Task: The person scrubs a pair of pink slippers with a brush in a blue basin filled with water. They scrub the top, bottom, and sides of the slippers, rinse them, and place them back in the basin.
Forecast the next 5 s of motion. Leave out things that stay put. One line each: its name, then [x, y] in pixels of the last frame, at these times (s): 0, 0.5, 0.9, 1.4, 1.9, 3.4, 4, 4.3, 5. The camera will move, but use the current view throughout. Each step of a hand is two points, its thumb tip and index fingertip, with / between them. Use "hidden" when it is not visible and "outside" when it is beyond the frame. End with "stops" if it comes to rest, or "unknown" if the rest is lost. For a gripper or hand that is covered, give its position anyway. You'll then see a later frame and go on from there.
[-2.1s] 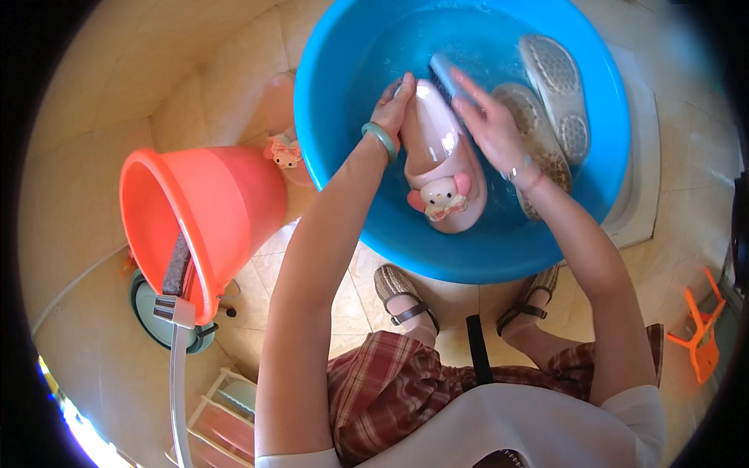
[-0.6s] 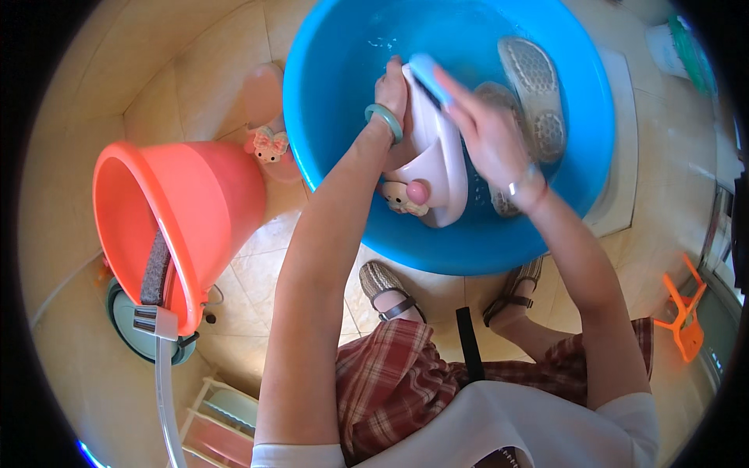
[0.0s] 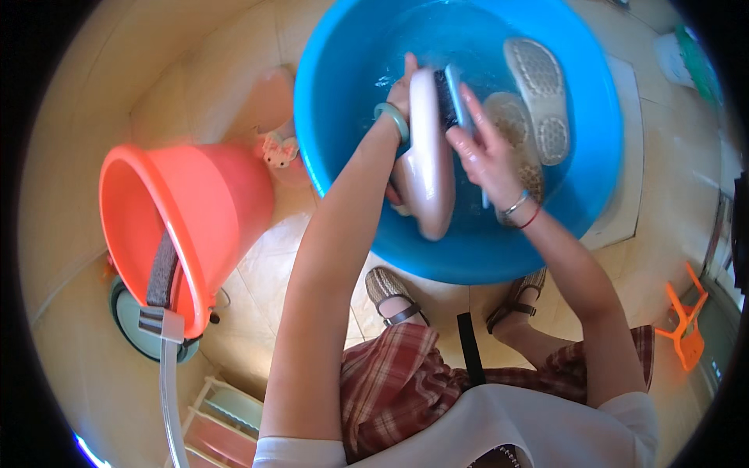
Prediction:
pale pink slipper with cartoon charm: [426, 154] [440, 136] [439, 150] [427, 131] [446, 148] [422, 48] [418, 97] [419, 88] [434, 85]
light blue scrub brush: [458, 108] [466, 71] [434, 109] [426, 116] [424, 69] [482, 55] [468, 113] [468, 114] [450, 124]
left hand: [415, 56]/[433, 78] [402, 57]/[404, 66] [396, 61]/[408, 83] [372, 64]/[404, 75] [383, 62]/[399, 75] [431, 21]/[383, 13] [416, 108]/[386, 105] [433, 106]/[410, 100] [405, 64]/[419, 71]
right hand: [453, 129]/[460, 88] [458, 81]/[464, 58] [451, 137]/[440, 101] [439, 138]/[425, 99] [438, 100]/[428, 74] [498, 78]/[482, 57] [448, 107]/[452, 92] [480, 146]/[483, 109] [471, 164]/[463, 131]

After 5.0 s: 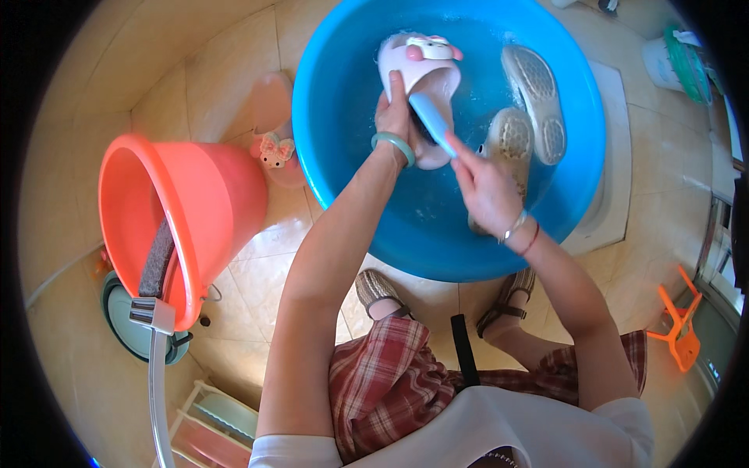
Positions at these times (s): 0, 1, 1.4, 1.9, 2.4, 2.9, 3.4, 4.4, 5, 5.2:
pale pink slipper with cartoon charm: [421, 91] [425, 104] [415, 101] [416, 99] [411, 101] [415, 100] [418, 100] [414, 99] [408, 94] [434, 106]
light blue scrub brush: [435, 126] [434, 126] [426, 111] [420, 104] [432, 101] [438, 103] [440, 102] [436, 98] [446, 135] [449, 145]
left hand: [393, 71]/[407, 78] [389, 93]/[408, 95] [385, 90]/[406, 97] [380, 91]/[402, 94] [375, 83]/[394, 87] [380, 79]/[396, 87] [383, 76]/[397, 84] [380, 78]/[396, 85] [380, 71]/[382, 80] [407, 80]/[415, 89]
right hand: [455, 164]/[447, 133] [453, 155]/[443, 136] [435, 132]/[428, 111] [431, 124]/[420, 101] [449, 133]/[441, 103] [455, 136]/[449, 110] [455, 137]/[449, 106] [453, 132]/[446, 103] [466, 169]/[461, 134] [459, 92]/[454, 75]

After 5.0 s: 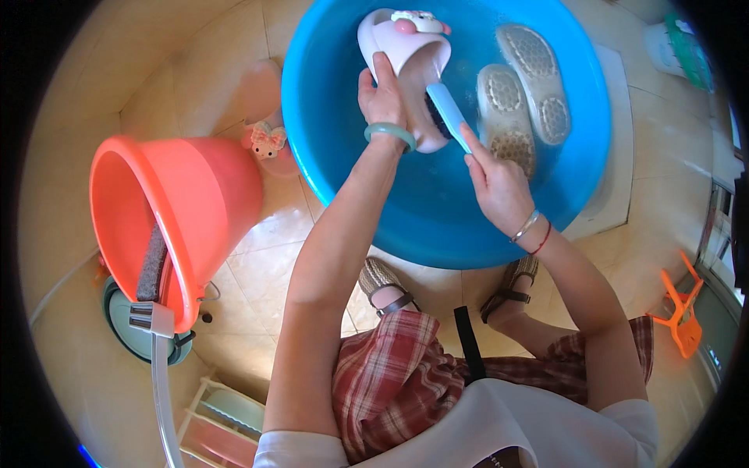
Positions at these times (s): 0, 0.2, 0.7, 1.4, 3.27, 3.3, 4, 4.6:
pale pink slipper with cartoon charm: [407, 76] [436, 88] [436, 88] [414, 65] outside [450, 1] [428, 48] [501, 28]
light blue scrub brush: [451, 117] [454, 127] [460, 153] [468, 186] [444, 144] stops
left hand: [378, 53]/[380, 62] [407, 61]/[415, 70] [405, 62]/[417, 70] [378, 35]/[392, 49] outside outside [285, 45]/[333, 22] [297, 44]/[304, 48]
right hand: [470, 152]/[464, 116] [461, 73]/[455, 55] [455, 71]/[452, 61] [486, 207]/[475, 177] [488, 40]/[498, 1] [489, 45]/[499, 5] [546, 29]/[516, 41] [553, 27]/[550, 9]

